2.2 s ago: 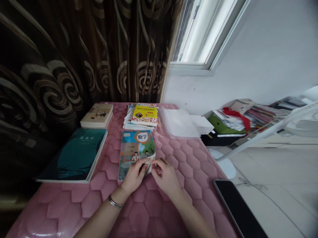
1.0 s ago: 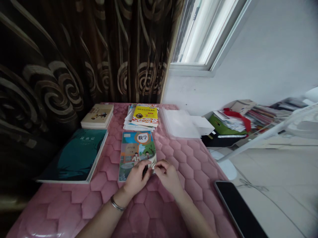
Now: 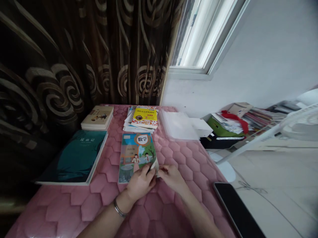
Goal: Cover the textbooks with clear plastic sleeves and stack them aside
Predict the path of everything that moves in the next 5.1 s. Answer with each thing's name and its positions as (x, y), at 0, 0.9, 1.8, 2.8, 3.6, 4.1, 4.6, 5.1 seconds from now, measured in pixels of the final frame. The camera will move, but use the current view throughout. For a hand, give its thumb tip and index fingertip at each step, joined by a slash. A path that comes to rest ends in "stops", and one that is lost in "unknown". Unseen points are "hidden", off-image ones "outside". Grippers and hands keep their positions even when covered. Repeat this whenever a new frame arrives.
blue illustrated math textbook: (137, 155) (137, 155) (138, 156) (138, 156) (138, 156) (139, 154) (142, 148) (144, 141)
left hand: (152, 175)/(155, 170) (152, 175)/(156, 171) (151, 178)/(159, 169) (151, 182)/(158, 177) (122, 162)/(124, 157) (126, 152)/(126, 149) (130, 142)/(128, 145) (130, 139)/(128, 139)

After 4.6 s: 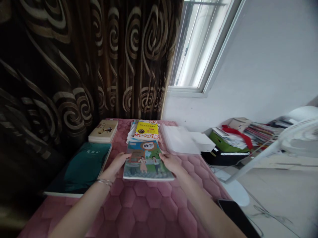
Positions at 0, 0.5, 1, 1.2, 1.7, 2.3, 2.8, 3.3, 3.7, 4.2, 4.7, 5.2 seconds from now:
blue illustrated math textbook: (146, 160) (147, 153) (141, 154) (129, 165) (87, 169) (87, 170) (88, 169) (86, 169) (76, 167) (83, 166) stops
clear plastic book sleeve: hidden hidden hidden hidden hidden hidden hidden hidden (175, 139) (178, 137) (175, 140) (159, 175)
left hand: (134, 154)/(132, 157) (135, 151)/(132, 151) (124, 152)/(124, 155) (114, 154)/(113, 159) (70, 162)/(72, 163) (72, 163)/(73, 164) (72, 161)/(71, 166) (69, 165)/(72, 158) (103, 162)/(109, 155) (133, 168)/(134, 163) (132, 167)/(134, 163) (138, 171)/(135, 164)

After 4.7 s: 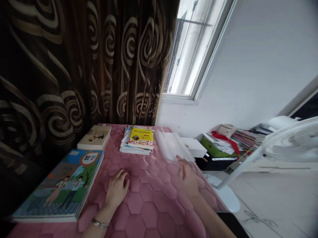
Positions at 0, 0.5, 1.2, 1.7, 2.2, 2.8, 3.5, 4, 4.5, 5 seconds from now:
yellow book with red patterned borders: (142, 136) (142, 136) (142, 136) (142, 136) (142, 136) (142, 136) (142, 136) (142, 135) (151, 154) (170, 190)
clear plastic book sleeve: (171, 149) (156, 189) (158, 190) (133, 200) (147, 196) (152, 201) (148, 196) (144, 195) (146, 195) (123, 200)
left hand: (125, 178)/(128, 174) (132, 183)/(128, 174) (133, 182)/(130, 175) (114, 178)/(112, 173) (106, 176)/(108, 168) (150, 204)/(151, 185) (154, 216)/(154, 193) stops
right hand: (180, 166)/(175, 161) (162, 187)/(158, 182) (171, 171)/(167, 176) (147, 183)/(148, 178) unknown

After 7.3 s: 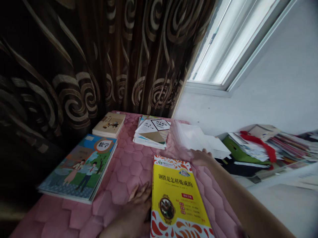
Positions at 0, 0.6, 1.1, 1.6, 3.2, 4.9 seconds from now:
right hand: (196, 160)/(190, 151) (179, 143)/(180, 136) (180, 154)/(181, 148) unknown

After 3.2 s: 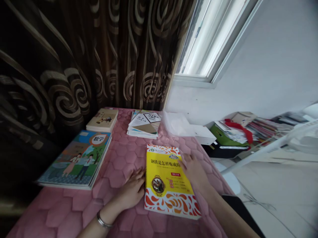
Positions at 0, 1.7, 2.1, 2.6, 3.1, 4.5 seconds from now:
left hand: (140, 189)/(151, 175) (148, 194)/(150, 173) (152, 200)/(153, 176) (153, 205)/(153, 177) stops

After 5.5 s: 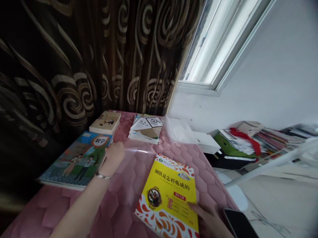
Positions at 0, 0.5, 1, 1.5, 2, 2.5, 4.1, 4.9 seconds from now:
yellow book with red patterned borders: (169, 196) (147, 197) (146, 197) (146, 197) (146, 197) (146, 197) (148, 192) (149, 187)
clear plastic book sleeve: (138, 159) (147, 141) (150, 141) (144, 150) (147, 150) (148, 150) hidden (146, 144)
left hand: (121, 147)/(121, 149) (155, 132)/(155, 130) (148, 133)/(152, 131) (122, 153)/(123, 148) (124, 159)/(121, 151) (124, 158)/(123, 149) unknown
right hand: (188, 199)/(184, 199) (209, 208)/(186, 185) unknown

